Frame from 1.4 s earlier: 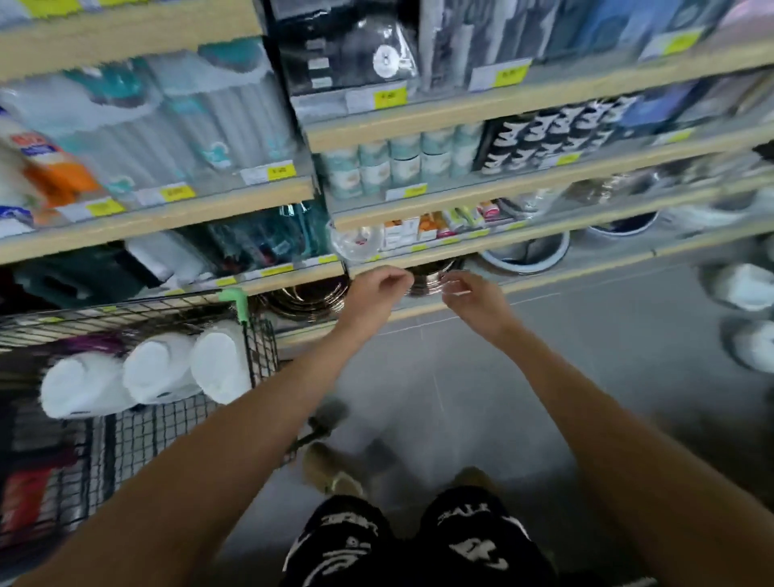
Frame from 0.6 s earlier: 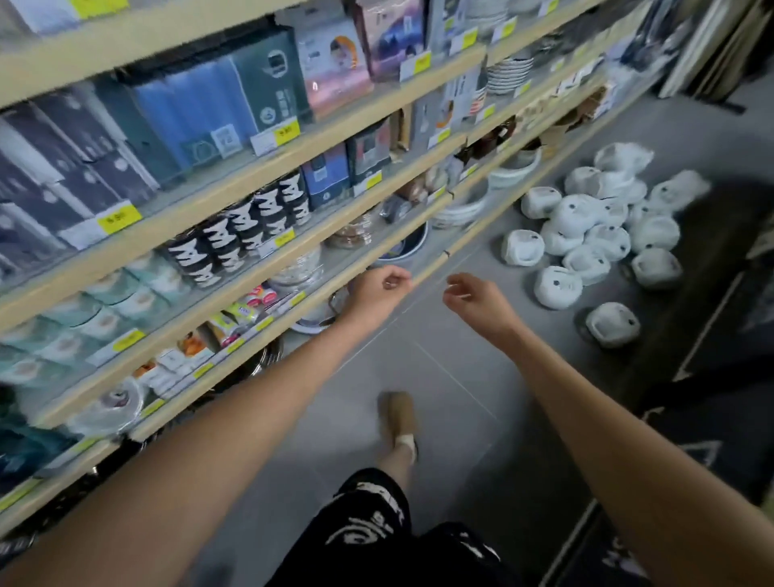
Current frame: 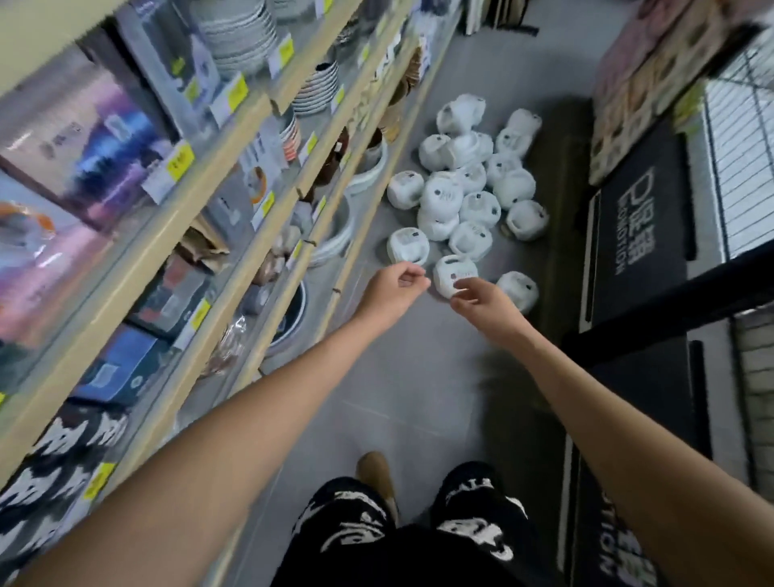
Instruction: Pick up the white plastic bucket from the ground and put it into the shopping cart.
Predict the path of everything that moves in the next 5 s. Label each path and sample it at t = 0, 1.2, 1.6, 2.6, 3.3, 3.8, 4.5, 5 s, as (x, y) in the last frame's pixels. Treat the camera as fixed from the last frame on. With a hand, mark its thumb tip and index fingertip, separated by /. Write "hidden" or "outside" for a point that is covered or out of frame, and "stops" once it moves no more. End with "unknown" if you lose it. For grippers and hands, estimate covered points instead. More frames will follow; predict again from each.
white plastic detergent jug: (455, 274) (455, 274) (455, 274) (462, 267) (455, 221) (380, 285) outside outside
left hand: (424, 281)/(422, 276) (499, 195)/(487, 188) (474, 242)/(465, 236) (466, 256)/(452, 247) (451, 212)/(420, 205) (378, 274)/(325, 292) outside outside
right hand: (453, 300)/(452, 285) (507, 203)/(510, 206) (482, 247)/(490, 253) (471, 261)/(475, 266) (467, 209)/(472, 204) (384, 272)/(380, 260) outside outside

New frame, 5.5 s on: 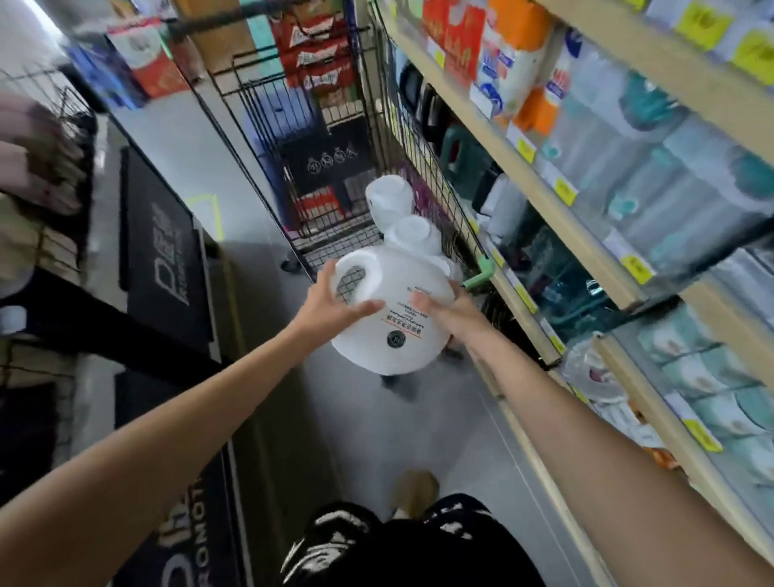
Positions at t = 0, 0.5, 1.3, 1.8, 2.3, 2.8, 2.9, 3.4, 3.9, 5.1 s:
white plastic detergent jug: (392, 310) (342, 220) (348, 212) (356, 217) (353, 220) (351, 219) (351, 219) (351, 219) hidden hidden
left hand: (388, 301)/(344, 257) (325, 183)/(315, 172) (340, 179)/(335, 188) (348, 192)/(345, 193) (343, 198)/(344, 193) (392, 205)/(400, 199) (413, 226)/(421, 220) (525, 470)/(545, 451) outside unknown
right hand: (411, 295)/(427, 279) (353, 219)/(391, 199) (328, 215)/(367, 189) (335, 221)/(367, 200) (349, 218)/(366, 210) (403, 224)/(421, 221) (423, 244)/(442, 242) (520, 510)/(549, 513) outside unknown

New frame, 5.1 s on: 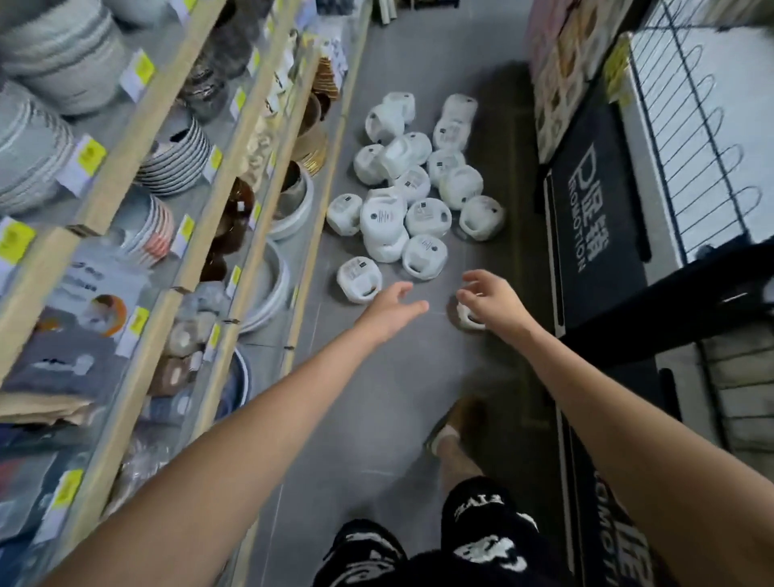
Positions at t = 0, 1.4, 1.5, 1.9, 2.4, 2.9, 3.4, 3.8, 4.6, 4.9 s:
white plastic detergent jug: (469, 315) (482, 301) (483, 306) (478, 305) (447, 275) (408, 248) (328, 374) outside hidden hidden
left hand: (428, 302)/(412, 284) (474, 279)/(460, 300) (474, 291)/(463, 310) (470, 291)/(456, 302) (439, 262)/(425, 270) (399, 237)/(372, 242) (306, 362)/(255, 371) outside unknown
right hand: (460, 292)/(460, 279) (470, 281)/(480, 276) (472, 283)/(479, 281) (471, 285)/(476, 287) (442, 255)/(451, 256) (407, 229)/(414, 223) (320, 339)/(317, 313) outside unknown

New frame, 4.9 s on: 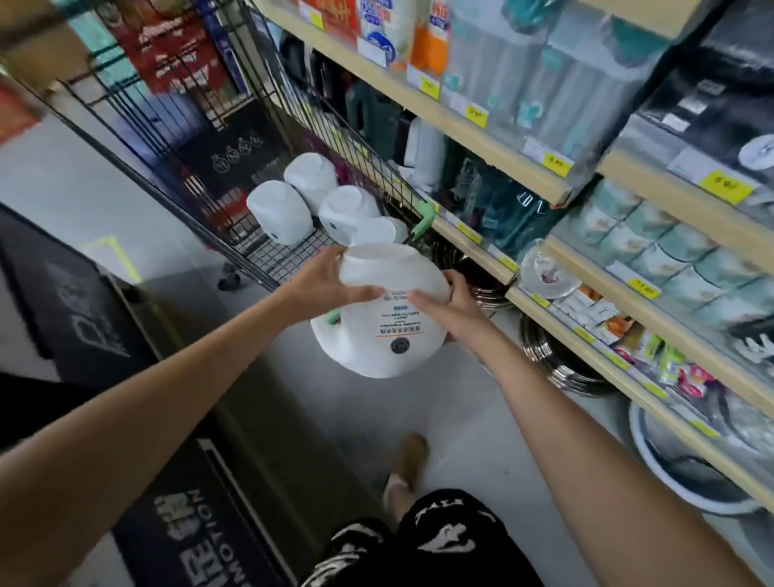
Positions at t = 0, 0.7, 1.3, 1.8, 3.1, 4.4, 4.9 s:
white plastic detergent jug: (382, 310) (274, 183) (292, 202) (301, 209) (342, 225) hidden hidden
left hand: (380, 293)/(360, 259) (284, 231)/(298, 178) (289, 244)/(307, 214) (297, 258)/(311, 220) (573, 358)/(589, 330) outside outside
right hand: (405, 291)/(434, 271) (299, 244)/(349, 217) (292, 252)/(335, 237) (302, 251)/(341, 240) (581, 388)/(611, 382) outside unknown

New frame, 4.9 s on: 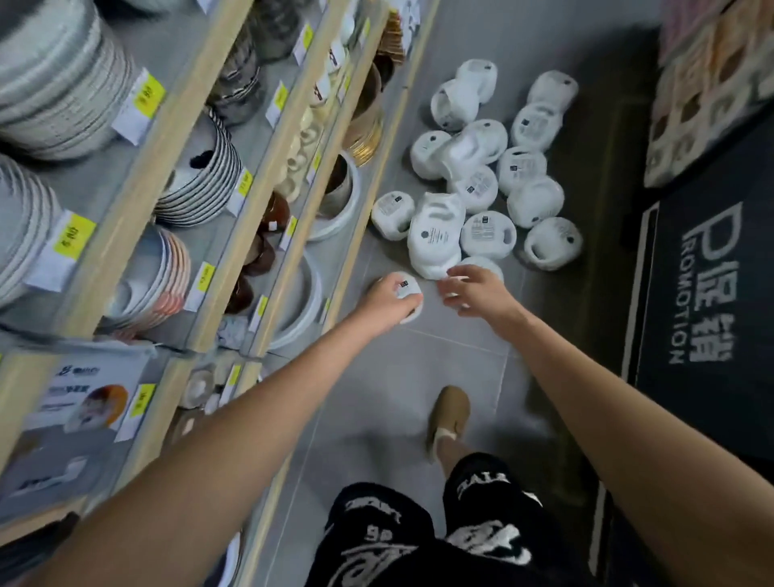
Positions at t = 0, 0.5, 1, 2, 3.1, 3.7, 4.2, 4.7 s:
white plastic detergent jug: (406, 294) (406, 294) (406, 294) (401, 299) (359, 359) outside outside hidden
left hand: (421, 294)/(407, 280) (415, 255)/(401, 253) (404, 279)/(388, 265) (400, 289)/(392, 282) (336, 351)/(300, 344) outside outside unknown
right hand: (441, 282)/(443, 272) (430, 255)/(433, 255) (416, 279)/(426, 282) (406, 297)/(420, 295) (367, 348)/(365, 315) outside outside unknown

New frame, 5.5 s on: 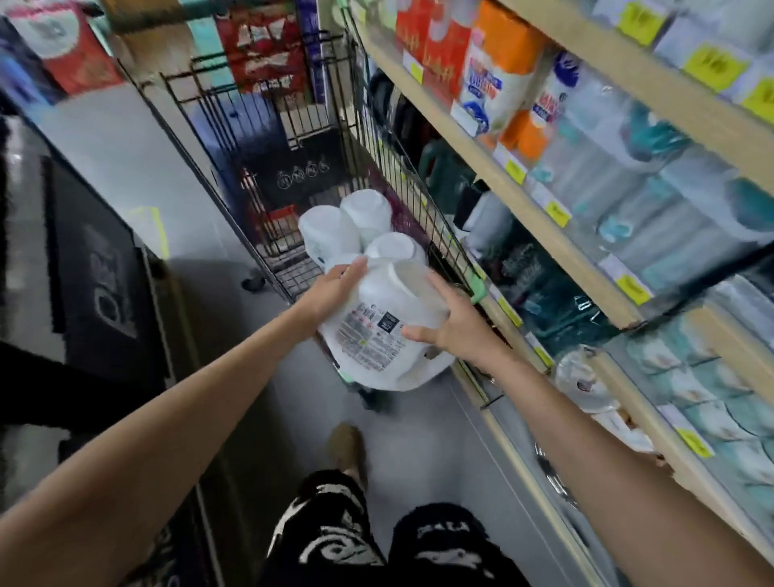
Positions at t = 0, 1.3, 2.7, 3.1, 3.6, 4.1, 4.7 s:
white plastic detergent jug: (387, 324) (349, 308) (395, 322) hidden hidden hidden hidden
left hand: (370, 250)/(381, 272) (358, 294)/(353, 303) (543, 392)/(544, 349) outside outside unknown
right hand: (395, 329)/(422, 273) (346, 350)/(369, 303) (544, 424)/(567, 412) outside outside unknown

